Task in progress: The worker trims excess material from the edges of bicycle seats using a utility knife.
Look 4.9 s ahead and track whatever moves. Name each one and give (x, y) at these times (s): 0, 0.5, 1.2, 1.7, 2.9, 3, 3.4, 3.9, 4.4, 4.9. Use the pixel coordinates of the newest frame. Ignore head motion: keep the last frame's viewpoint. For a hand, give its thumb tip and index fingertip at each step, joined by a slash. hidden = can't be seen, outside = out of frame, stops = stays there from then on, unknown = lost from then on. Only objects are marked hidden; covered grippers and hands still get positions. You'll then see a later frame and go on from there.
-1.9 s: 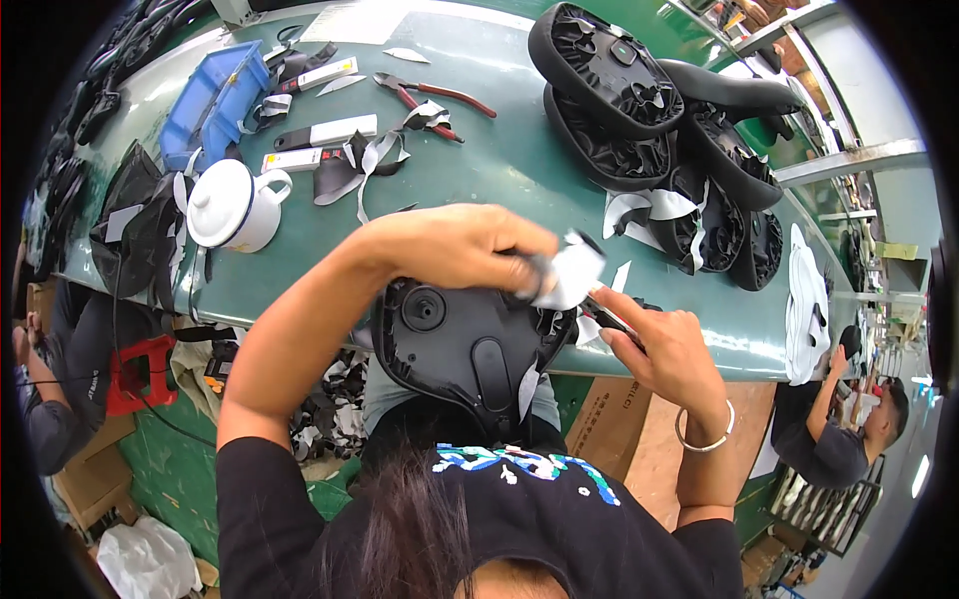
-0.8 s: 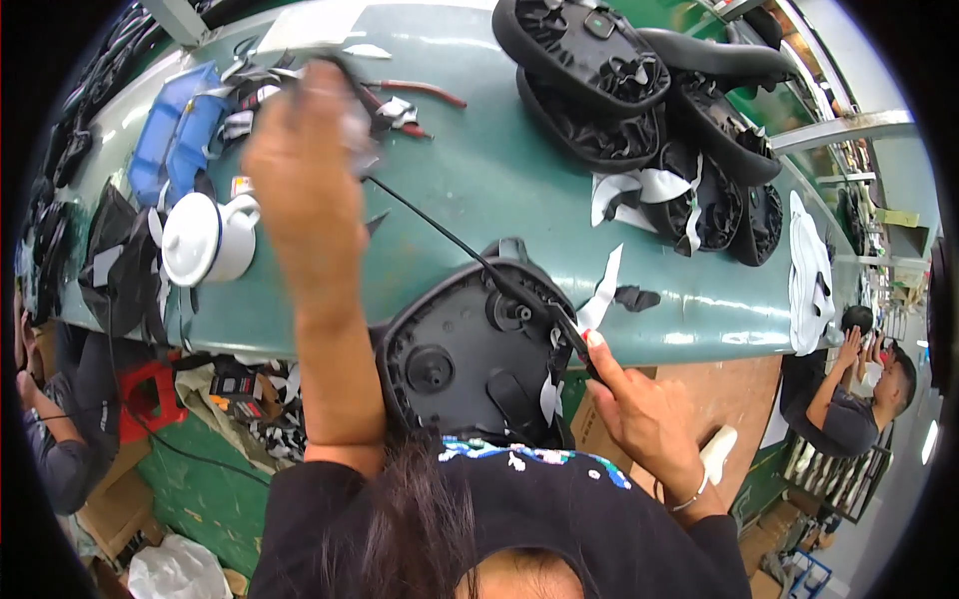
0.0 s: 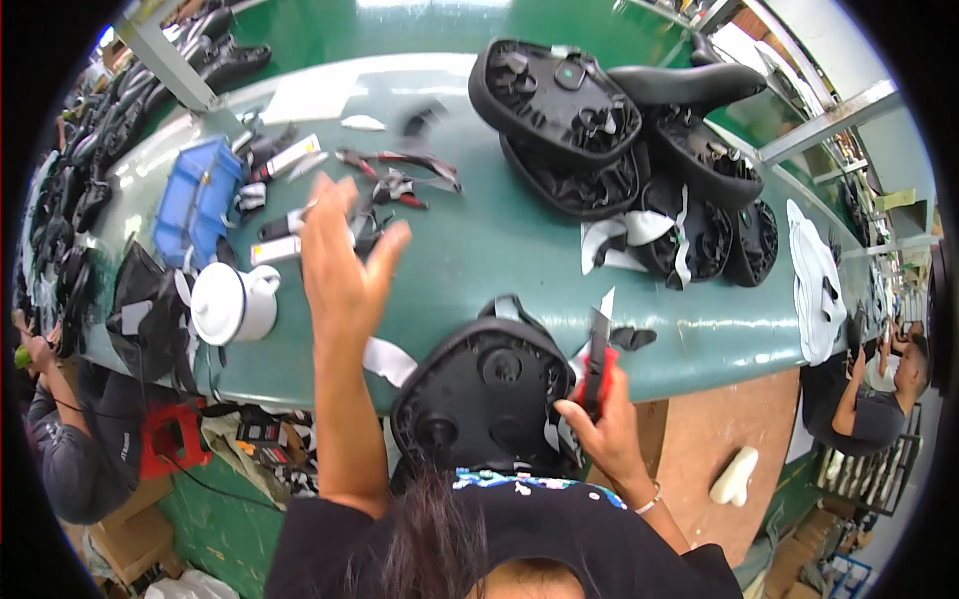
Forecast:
red utility knife: (598, 364) (589, 179) (566, 313) (546, 379) (534, 377) (529, 363) (524, 356) (543, 321) (529, 322) (577, 347)
black bicycle seat: (482, 397) (335, 34) (310, 36) stops
black bicycle seat: (556, 100) (556, 88) (425, 319) (435, 336) (424, 362) (415, 362) (409, 318) (459, 375) (440, 391) (440, 372)
black and white trim strip: hidden hidden hidden (520, 324) (409, 281) (413, 299) (402, 235) (277, 353) (467, 249) (368, 201)
left hand: (403, 235)/(358, 206) (289, 137)/(326, 139) (408, 249)/(411, 232) (383, 276)/(382, 269) (371, 248)/(379, 286) (380, 263)/(378, 284) (367, 201)/(364, 219) (148, 333)/(214, 392) (429, 240)/(444, 250) (385, 248)/(344, 215)
right hand: (561, 408)/(592, 365) (573, 183)/(584, 155) (583, 339)/(570, 300) (549, 410)/(553, 361) (546, 404)/(541, 355) (540, 392)/(538, 341) (548, 381)/(535, 331) (579, 347)/(544, 313) (568, 357)/(539, 308) (530, 393)/(574, 326)

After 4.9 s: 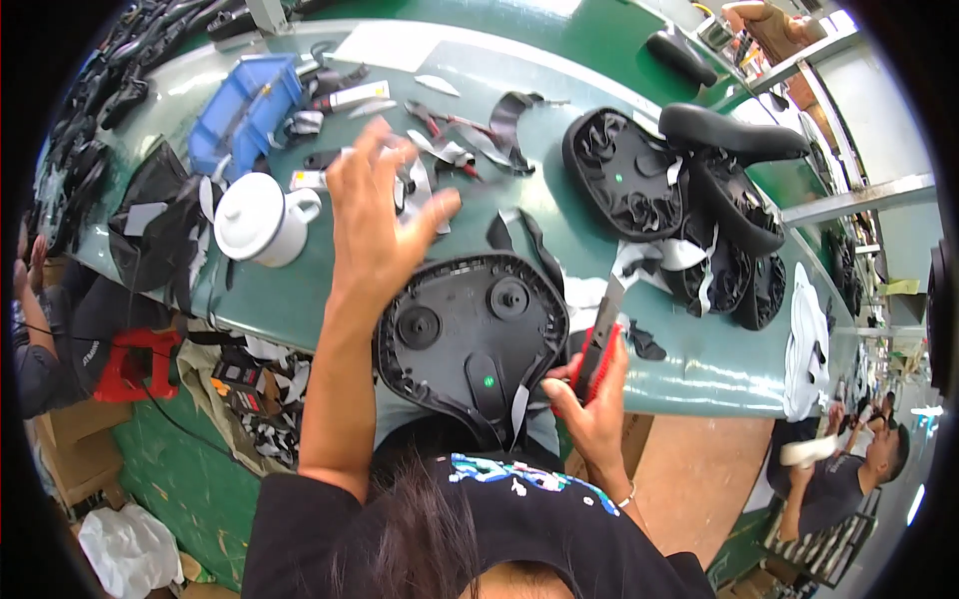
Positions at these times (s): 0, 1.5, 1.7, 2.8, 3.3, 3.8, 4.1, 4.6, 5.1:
red utility knife: (598, 344) (634, 29) (533, 279) (584, 370) (633, 251) (561, 301) (555, 320) (558, 318) (546, 256)
black bicycle seat: (475, 338) outside outside hidden hidden hidden hidden hidden hidden
black bicycle seat: (682, 57) (578, 12) (505, 155) (456, 308) (468, 316) (467, 317) (477, 303) (456, 266) (466, 328)
black and white trim strip: hidden hidden hidden hidden (585, 271) (492, 261) (437, 250) (474, 187) (413, 271)
left hand: (447, 205)/(412, 163) (530, 184)/(524, 173) (457, 129)/(497, 143) (414, 242)/(412, 233) (435, 272)/(410, 216) (525, 241)/(506, 264) (470, 185)/(487, 217) (459, 152)/(434, 180) (354, 261)/(411, 261)
right hand: (546, 380)/(598, 324) (607, 42)/(607, 30) (568, 268)/(549, 248) (570, 382)/(604, 333) (598, 278)/(612, 241) (572, 344)/(567, 298) (559, 359)/(569, 307) (563, 332)/(567, 287) (579, 268)/(542, 249)

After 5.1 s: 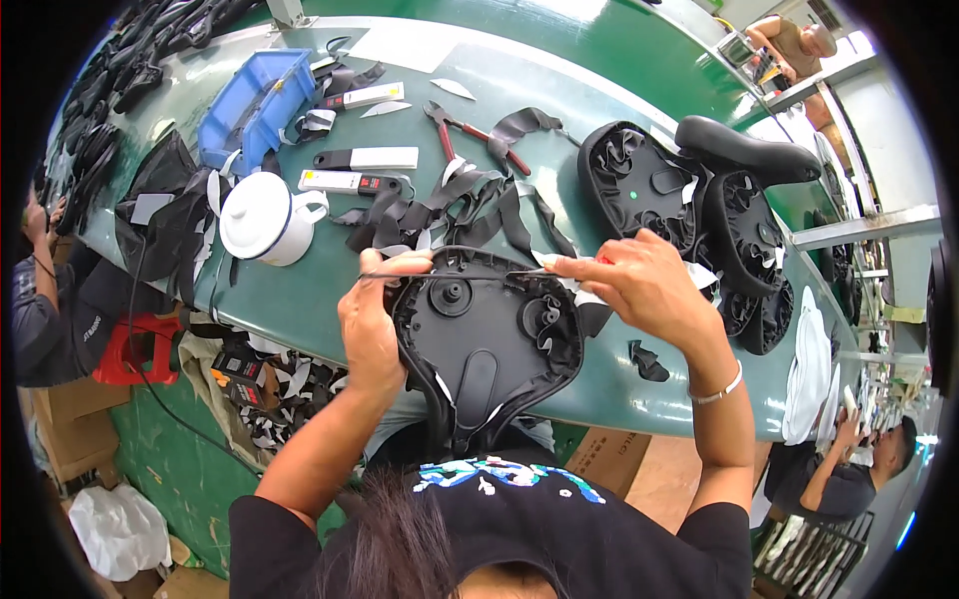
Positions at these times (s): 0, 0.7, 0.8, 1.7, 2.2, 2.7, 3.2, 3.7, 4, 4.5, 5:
red utility knife: (566, 271) (597, 341) (606, 332) (653, 377) (672, 281) (609, 344) (575, 368) (592, 340) (579, 398) (626, 271) (574, 347)
black bicycle seat: (485, 338) (502, 299) (512, 331) (509, 365) (441, 9) stops
black bicycle seat: (640, 184) (640, 184) (640, 184) (640, 184) (640, 184) (589, 261) (481, 318) (485, 304) (472, 335) (482, 355) (474, 353)
black and white trim strip: (517, 129) (517, 129) (517, 129) (517, 129) (517, 223) hidden hidden hidden hidden hidden hidden
black and white trim strip: (435, 276) (489, 244) (531, 295) (401, 228) (402, 310) hidden hidden hidden hidden hidden hidden
black and white trim strip: hidden hidden hidden hidden hidden hidden hidden hidden (551, 323) (567, 315) (520, 315)
left hand: (378, 261)/(433, 265) (401, 187)/(416, 187) (532, 303)/(523, 285) (494, 279)/(480, 258) (460, 378)/(460, 357) (454, 220)/(473, 232) (474, 218)/(481, 223) (498, 229)/(484, 217) (447, 267)/(431, 247) (492, 321)/(462, 275) (530, 331)/(509, 328)
right hand: (597, 286)/(562, 265) (618, 383)/(608, 330) (622, 364)/(609, 311) (625, 389)/(643, 374) (653, 285)/(666, 267) (590, 363)/(604, 335) (579, 386)/(576, 352) (597, 372)/(582, 332) (569, 415)/(592, 370) (584, 304)/(601, 261) (583, 384)/(574, 338)

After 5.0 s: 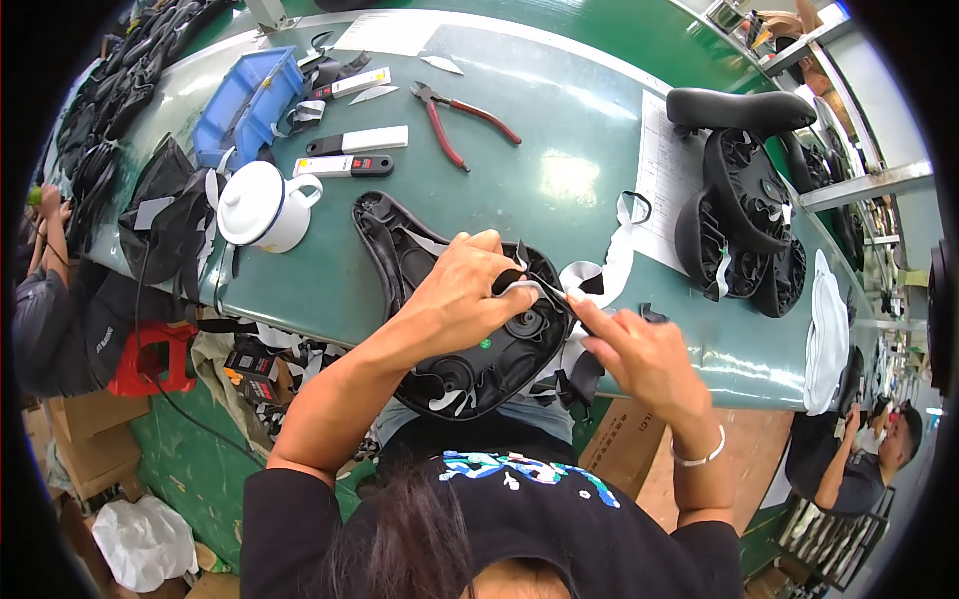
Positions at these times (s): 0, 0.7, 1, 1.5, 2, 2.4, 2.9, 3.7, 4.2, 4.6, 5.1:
red utility knife: (577, 310) (577, 297) (573, 320) (576, 277) (606, 245) (606, 340) (595, 404) (796, 122) (653, 53) (594, 264) (565, 367)
black bicycle seat: (472, 322) (462, 305) (472, 302) (472, 268) (504, 296) (502, 353) outside stops
black bicycle seat: (740, 109) (740, 109) (740, 109) (740, 109) (740, 109) (740, 109) (740, 109) (743, 100) (538, 124) (441, 253) (460, 289)
black and white trim strip: (518, 282) (528, 244) (494, 189) (514, 238) (477, 214) (362, 206) (446, 191) hidden hidden hidden hidden
left hand: (527, 295)/(506, 294) (546, 248)/(514, 243) (513, 183)/(488, 224) (505, 234)/(500, 218) (440, 188)/(449, 189) (365, 161)/(385, 186) (345, 114)/(357, 158) (547, 335)/(555, 298) (541, 134)/(502, 97) (436, 167)/(439, 178) (421, 227)/(413, 221)
right hand: (590, 349)/(575, 300) (581, 331)/(576, 281) (565, 345)/(577, 292) (593, 305)/(582, 260) (613, 269)/(587, 232) (626, 370)/(609, 326) (585, 439)/(606, 391) (772, 109)/(785, 100) (611, 76)/(641, 48) (602, 293)/(599, 231) (562, 389)/(580, 340)

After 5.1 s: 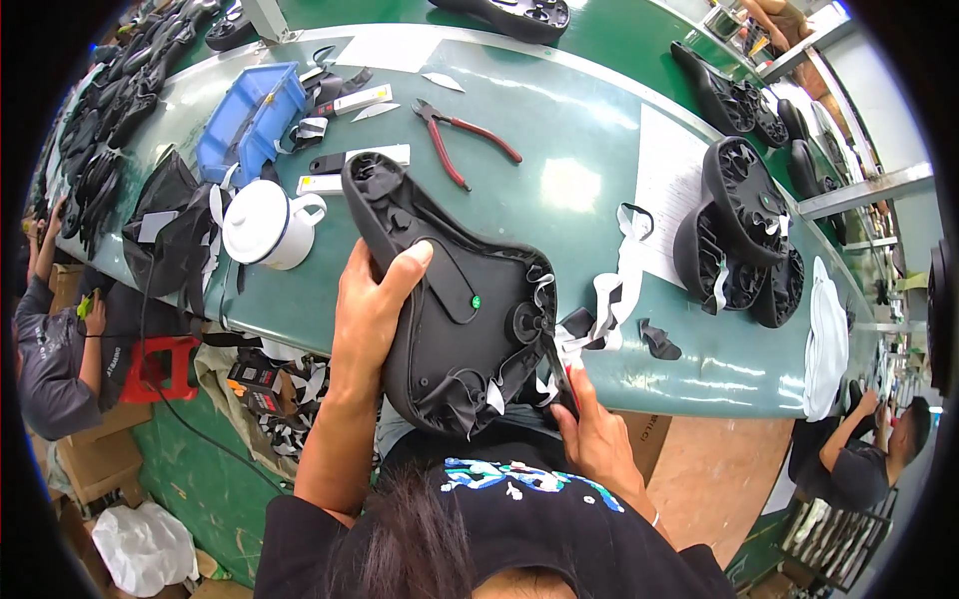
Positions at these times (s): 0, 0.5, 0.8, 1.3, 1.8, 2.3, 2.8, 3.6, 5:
red utility knife: (563, 383) (630, 262) (564, 392) (601, 327) (567, 289) (609, 284) (583, 303) (584, 352) (655, 61)
black bicycle seat: (462, 311) (475, 335) (485, 329) (489, 329) (484, 337) (473, 315) (478, 296) outside outside
black bicycle seat: (716, 93) (716, 93) (716, 93) (716, 93) (716, 93) (716, 93) (716, 93) (716, 93) outside
black bicycle seat: (763, 115) (763, 115) (763, 115) (763, 115) (763, 115) (763, 115) (763, 115) (763, 115) (648, 31)
black and white trim strip: (542, 292) (594, 255) (512, 424) hidden hidden hidden hidden hidden hidden
black and white trim strip: hidden hidden hidden hidden hidden (566, 292) (513, 242) (455, 220) hidden
left hand: (424, 251)/(416, 244) (403, 318)/(342, 292) (547, 271)/(525, 223) (513, 250)/(492, 245) (490, 258)/(468, 251) (537, 284)/(533, 259) (505, 228)/(499, 226) (438, 250)/(416, 237) (554, 15)/(522, 11)
right hand: (561, 405)/(578, 358) (633, 247)/(648, 208) (577, 425)/(581, 348) (605, 358)/(595, 313) (569, 328)/(593, 271) (573, 304)/(587, 258) (598, 346)/(590, 296) (606, 385)/(590, 330) (644, 48)/(653, 53)

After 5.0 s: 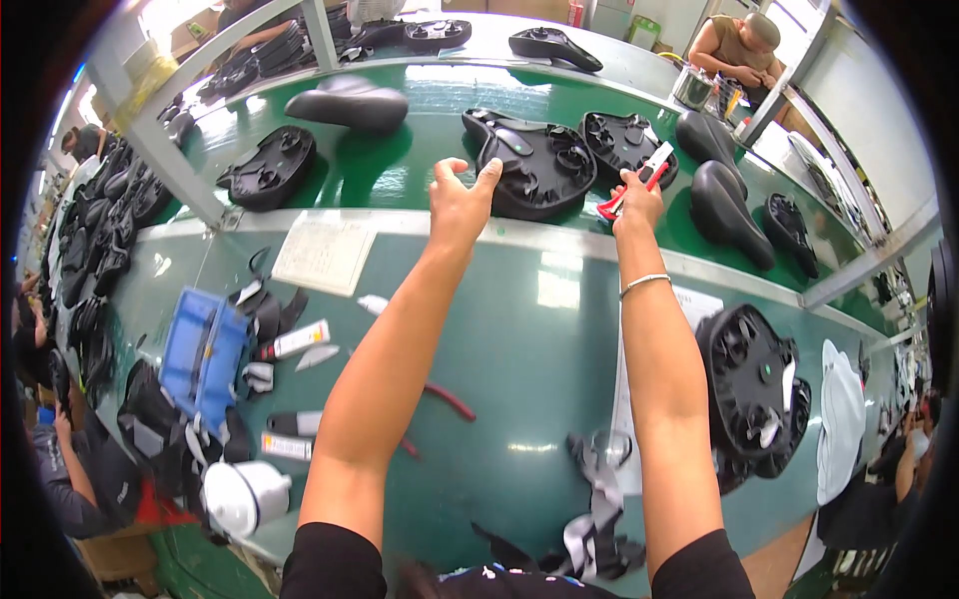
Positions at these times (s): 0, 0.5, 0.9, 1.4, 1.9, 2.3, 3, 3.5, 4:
red utility knife: (637, 181) (638, 225) (581, 515) (582, 550) (593, 575) (526, 550) (546, 558) (551, 524) (567, 584)
black bicycle seat: (533, 165) (480, 229) (463, 569) (446, 587) outside outside (440, 594) outside outside
black bicycle seat: (625, 147) (621, 189) (616, 340) stops
black and white trim strip: hidden hidden hidden hidden (523, 566) (494, 537) (464, 534) (390, 536) (428, 525)
left hand: (506, 168)/(470, 162) (405, 223)/(402, 211) (376, 529)/(398, 507) (449, 544)/(443, 510) (379, 570)/(382, 537) (466, 560)/(440, 538) (454, 554)/(441, 533) (350, 537)/(401, 527) (412, 543)/(403, 518)
right hand: (622, 169)/(633, 169) (627, 215)/(641, 213) (566, 534)/(585, 498) (582, 566)/(558, 553) outside/(594, 560) (505, 573)/(535, 525) (555, 572)/(555, 542) (579, 533)/(550, 509) outside/(573, 575)

